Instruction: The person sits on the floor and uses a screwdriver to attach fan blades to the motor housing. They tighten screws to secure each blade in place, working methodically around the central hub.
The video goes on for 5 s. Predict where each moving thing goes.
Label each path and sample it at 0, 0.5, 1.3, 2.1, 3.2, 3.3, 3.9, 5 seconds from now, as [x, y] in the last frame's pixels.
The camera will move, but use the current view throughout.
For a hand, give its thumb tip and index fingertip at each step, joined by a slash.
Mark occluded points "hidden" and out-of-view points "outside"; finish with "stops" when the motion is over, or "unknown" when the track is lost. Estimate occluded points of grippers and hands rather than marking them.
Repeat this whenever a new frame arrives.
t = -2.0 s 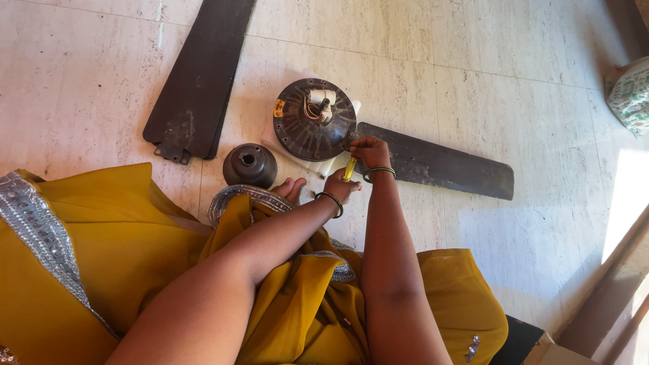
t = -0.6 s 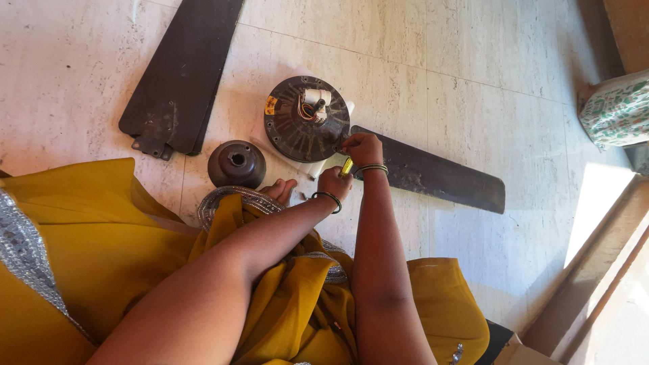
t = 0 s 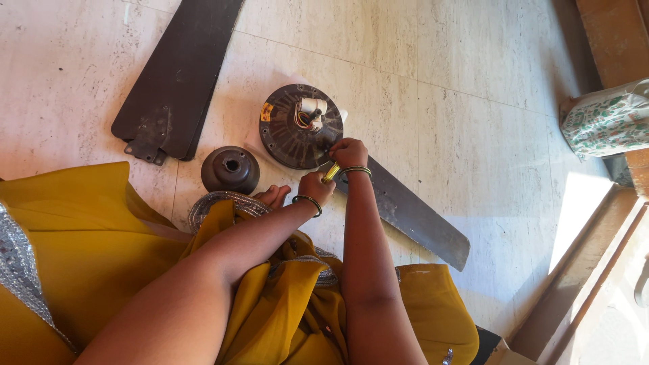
yellow-handled screwdriver: [332, 173] [328, 175] [322, 174] [325, 174] [325, 171] [324, 169] [347, 167] [353, 154]
dark brown fan blade: [408, 211] [404, 212] [412, 215] [406, 206] [413, 209] [413, 209] [421, 227] [421, 227]
left hand: [333, 182]/[327, 186] [327, 184]/[320, 182] [325, 180]/[318, 181] [324, 184]/[319, 182] [326, 180]/[320, 178] [327, 175]/[321, 174] [348, 173]/[341, 158] [322, 170]/[312, 169]
right hand: [332, 156]/[334, 151] [331, 154]/[333, 151] [331, 149]/[332, 148] [336, 149]/[334, 148] [344, 142]/[347, 142] [347, 140]/[348, 141] [354, 161]/[359, 154] [363, 143]/[371, 140]

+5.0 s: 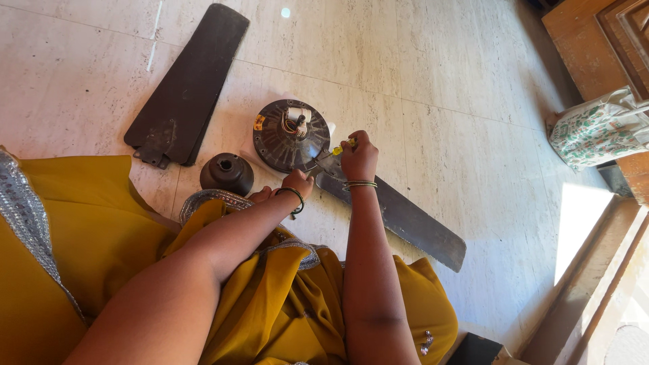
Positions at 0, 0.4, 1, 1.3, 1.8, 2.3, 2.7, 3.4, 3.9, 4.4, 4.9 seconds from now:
left hand: [313, 177]/[304, 176] [312, 178]/[304, 177] [313, 178]/[306, 176] [313, 178]/[306, 176] [313, 178]/[306, 174] [312, 179]/[307, 174] [314, 165]/[314, 158] [335, 148]/[333, 152] [333, 150]/[335, 140] stops
right hand: [344, 141]/[351, 138] [342, 140]/[350, 139] [339, 137]/[347, 134] [338, 137]/[347, 136] [333, 139]/[341, 133] [332, 139]/[340, 135] [336, 140]/[347, 137] [334, 142]/[340, 139] [337, 144]/[342, 143] [336, 143]/[342, 137] [334, 148]/[339, 144]

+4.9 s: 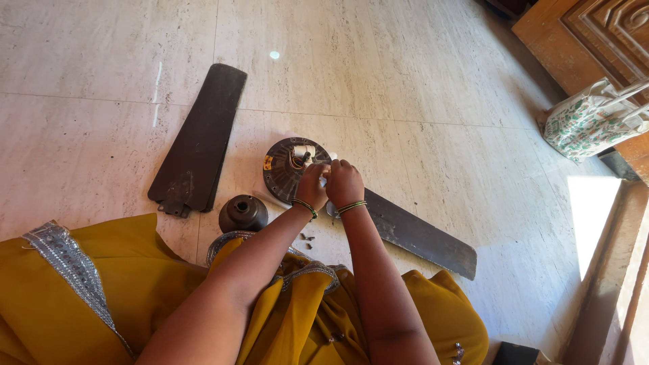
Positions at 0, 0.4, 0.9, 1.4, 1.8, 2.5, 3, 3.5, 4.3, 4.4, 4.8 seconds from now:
yellow-handled screwdriver: [327, 172] [326, 180] [331, 177] [328, 177] [327, 178] [326, 179] [325, 180] [326, 183] [325, 188] [327, 185] [330, 182]
right hand: [329, 176]/[333, 172] [329, 176]/[331, 172] [332, 178]/[337, 176] [328, 177]/[335, 171] [331, 178]/[332, 174] [329, 179]/[334, 175] [327, 181]/[334, 178] [331, 188]/[330, 179] stops

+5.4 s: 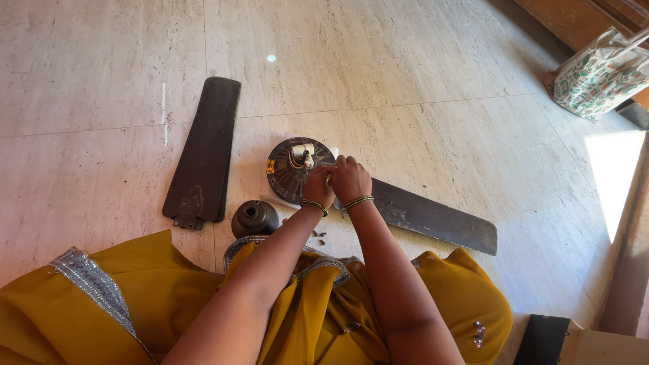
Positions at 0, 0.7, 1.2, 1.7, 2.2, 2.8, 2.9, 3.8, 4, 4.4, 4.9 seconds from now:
right hand: [330, 169]/[340, 168] [338, 173]/[341, 167] [334, 172]/[333, 167] [338, 171]/[342, 170] [336, 174]/[332, 167] [341, 169]/[339, 165] [342, 170]/[340, 166] [335, 167]/[340, 160] [341, 166]/[336, 158] [345, 163]/[344, 157] [341, 161]/[351, 161]

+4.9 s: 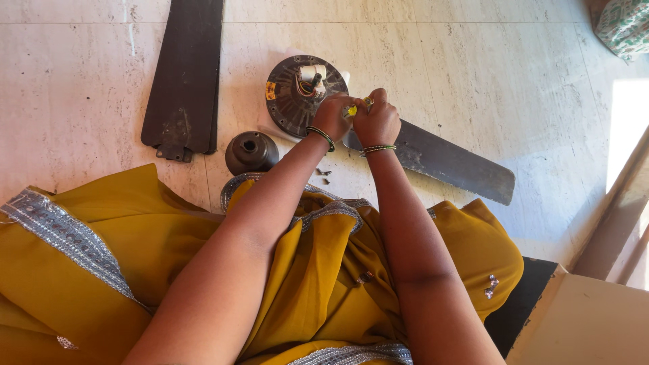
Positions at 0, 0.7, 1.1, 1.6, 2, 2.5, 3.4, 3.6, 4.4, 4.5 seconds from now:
dark brown fan blade: [438, 159] [438, 159] [438, 159] [438, 159] [438, 159] [438, 159] [439, 162] [439, 158] [428, 70] [426, 63]
left hand: [352, 115]/[358, 104] [354, 116]/[358, 107] [349, 117]/[357, 107] [351, 113]/[356, 107] [353, 117]/[357, 109] [350, 116]/[354, 103] [268, 92]/[265, 83] [266, 94]/[260, 83] stops
right hand: [359, 100]/[370, 101] [360, 107]/[358, 104] [359, 107]/[360, 104] [357, 112]/[357, 102] [358, 112]/[357, 105] [365, 106]/[369, 102] [329, 148]/[335, 161] [331, 142]/[337, 161] [354, 119]/[357, 130] [356, 117]/[358, 128]

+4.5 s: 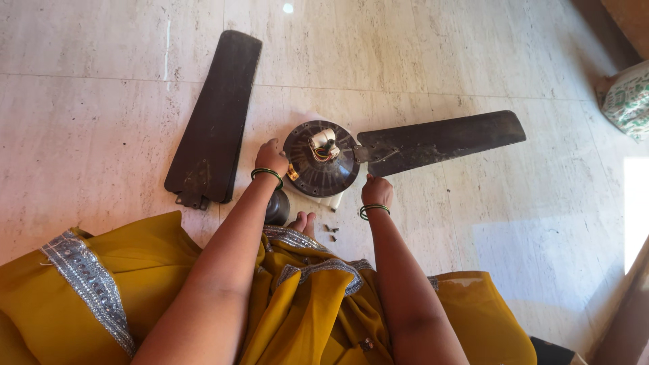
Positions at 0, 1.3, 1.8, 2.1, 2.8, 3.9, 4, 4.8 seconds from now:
yellow-handled screwdriver: hidden hidden hidden [433, 235] [433, 229] [417, 228] [415, 229] [405, 225]
round fan motor housing: [320, 158] [326, 160] [337, 179] [337, 179] [319, 160] [317, 157] stops
dark brown fan blade: [439, 142] [398, 70] [406, 107] stops
dark brown fan blade: [214, 119] [223, 116] [237, 67] [355, 54] [465, 176] [460, 196] [454, 197] [428, 204]
left hand: [282, 153]/[275, 140] [215, 154]/[176, 156] [186, 123]/[183, 118] [251, 92]/[247, 85] [309, 135]/[307, 135] [324, 191]/[295, 157] [324, 192]/[295, 157] [331, 188]/[302, 157]
right hand: [369, 175]/[371, 185] [363, 153]/[371, 150] [384, 157]/[387, 160] [420, 173]/[414, 172] [459, 185]/[459, 196] [441, 198]/[439, 202] [437, 197]/[436, 204] [425, 204]/[425, 209]

